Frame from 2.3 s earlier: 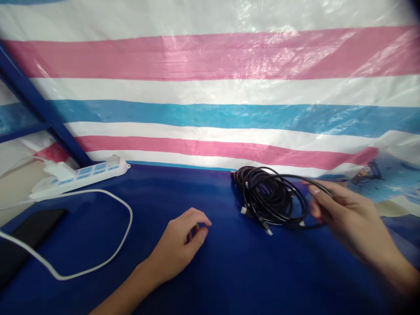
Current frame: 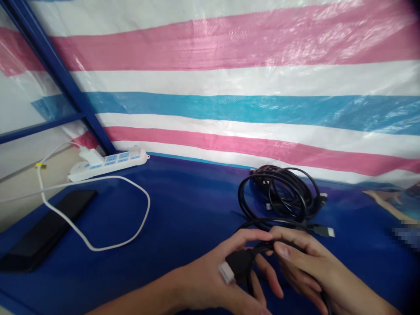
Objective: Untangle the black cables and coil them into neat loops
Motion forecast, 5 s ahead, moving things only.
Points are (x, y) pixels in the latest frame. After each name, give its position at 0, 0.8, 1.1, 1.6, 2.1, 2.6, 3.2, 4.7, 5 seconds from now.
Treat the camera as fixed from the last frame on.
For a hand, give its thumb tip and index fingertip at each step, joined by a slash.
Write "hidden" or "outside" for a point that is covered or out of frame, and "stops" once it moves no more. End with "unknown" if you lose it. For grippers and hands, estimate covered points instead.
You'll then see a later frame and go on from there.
black HDMI cable: (269, 247) (246, 226) (242, 242) (244, 239) (239, 232) (248, 247) (255, 246) (257, 258) (260, 271)
left hand: outside/(274, 240) (235, 217)/(234, 212) (249, 253)/(246, 240) (246, 227)/(248, 231) (212, 197)/(211, 230) (235, 214)/(217, 246) (231, 207)/(229, 258) (268, 268)/(257, 288) (281, 306)/(270, 298)
right hand: (267, 239)/(255, 247) (258, 229)/(245, 222) (245, 249)/(234, 243) (260, 234)/(243, 217) (279, 226)/(249, 245) (274, 224)/(253, 249) (258, 238)/(249, 239) (246, 245)/(238, 251) (268, 283)/(240, 267)

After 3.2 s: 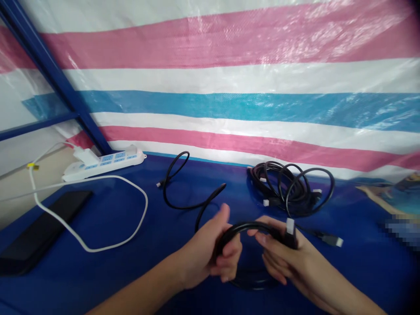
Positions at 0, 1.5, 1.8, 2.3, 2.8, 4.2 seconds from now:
black HDMI cable: (251, 241) (254, 253) (257, 266) (263, 262) (262, 263) (228, 222)
left hand: (228, 204)/(226, 253) (265, 262)/(254, 282) (277, 297)/(267, 291) (259, 289)/(256, 297) (273, 288)/(249, 302) (202, 202)/(188, 231)
right hand: (255, 233)/(246, 234) (243, 240)/(236, 247) (265, 277)/(238, 262) (261, 258)/(246, 241) (249, 259)/(244, 243) (298, 230)/(243, 218)

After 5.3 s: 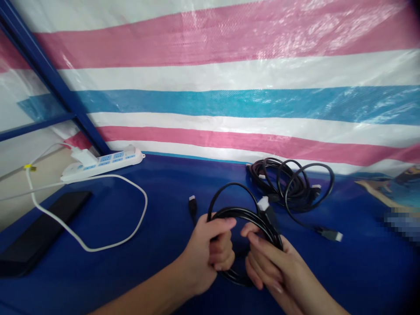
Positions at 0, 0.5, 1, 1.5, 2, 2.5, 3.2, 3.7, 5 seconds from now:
black HDMI cable: (244, 236) (258, 278) (260, 282) (265, 262) (261, 266) (256, 268) (250, 261) (216, 217) (253, 262)
left hand: (237, 219)/(213, 241) outside (263, 240)/(272, 304) (276, 314)/(252, 307) (281, 300)/(248, 299) (273, 289)/(248, 280) (255, 240)/(225, 258) (188, 188)/(181, 221) (259, 247)/(234, 276)
right hand: (250, 228)/(244, 235) (260, 295)/(253, 306) (270, 275)/(250, 274) (257, 240)/(251, 242) (250, 258)/(235, 236) (245, 258)/(229, 252) (260, 238)/(239, 230) (344, 291)/(240, 212) (252, 237)/(246, 229)

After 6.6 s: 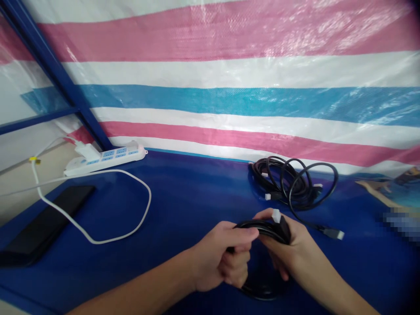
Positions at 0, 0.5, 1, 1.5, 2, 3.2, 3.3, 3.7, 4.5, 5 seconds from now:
black HDMI cable: (259, 254) (220, 178) (193, 167) (197, 167) (194, 168) (189, 164) (190, 164) (191, 165) (185, 167) (184, 169)
black HDMI cable: (305, 185) (305, 185) (305, 185) (305, 185) (305, 185) (315, 192) (314, 191) (314, 192) (323, 212) (292, 218)
left hand: (262, 232)/(240, 254) (235, 191)/(211, 200) (207, 178)/(195, 180) (199, 162)/(198, 159) (197, 161)/(196, 152) (183, 159)/(176, 157) (184, 157)/(179, 155) (190, 157)/(187, 151) (205, 177)/(197, 175) (299, 256)/(300, 234)
right hand: (249, 226)/(251, 226) (254, 217)/(262, 182) (252, 223)/(242, 205) (253, 223)/(242, 211) (252, 222)/(242, 209) (328, 192)/(315, 187) (326, 192)/(313, 188) (319, 194)/(307, 189) (313, 238)/(313, 244) (258, 277)/(257, 288)

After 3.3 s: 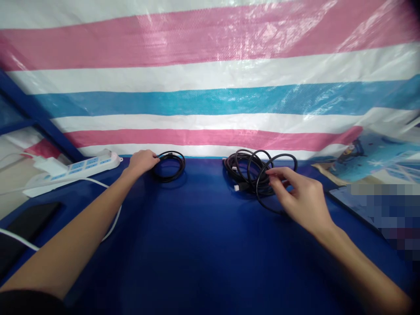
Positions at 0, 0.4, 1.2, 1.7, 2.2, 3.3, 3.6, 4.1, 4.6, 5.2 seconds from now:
black HDMI cable: (167, 166) (169, 167) (158, 169) (151, 171) stops
black HDMI cable: (272, 178) (272, 178) (278, 194) (250, 204) (226, 196) (220, 208) (222, 219) (220, 218) (219, 233) (242, 80)
left hand: (159, 160)/(154, 158) (166, 159)/(163, 154) (178, 177)/(172, 177) (240, 235)/(246, 215) (198, 188)/(201, 209) (205, 211)/(207, 219) (205, 235)/(206, 226) (198, 206)/(192, 218) (207, 228)/(188, 234) (187, 67)/(178, 113)
right hand: (273, 177)/(266, 175) (269, 179)/(263, 177) (264, 218)/(268, 223) (217, 261)/(220, 272) (237, 219)/(229, 205) (232, 202)/(228, 174) (225, 212)/(211, 204) (210, 217)/(211, 219) (212, 234)/(219, 254) (217, 91)/(221, 111)

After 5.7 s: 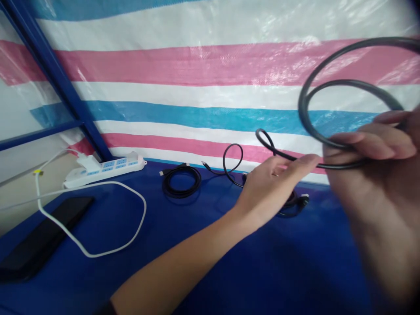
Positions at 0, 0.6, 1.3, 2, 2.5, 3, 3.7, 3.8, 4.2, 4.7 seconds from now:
black HDMI cable: (348, 114) (261, 185) (264, 192) (260, 193) (277, 164) (282, 155) (282, 149) (273, 153) (292, 145) (281, 153)
left hand: (319, 153)/(307, 174) (293, 153)/(264, 170) (299, 139)/(278, 192) (274, 124)/(264, 171) (277, 147)/(274, 158) (272, 131)/(256, 145) (275, 139)/(279, 138) (273, 141)/(277, 145) (284, 153)/(311, 137) (287, 152)/(313, 169)

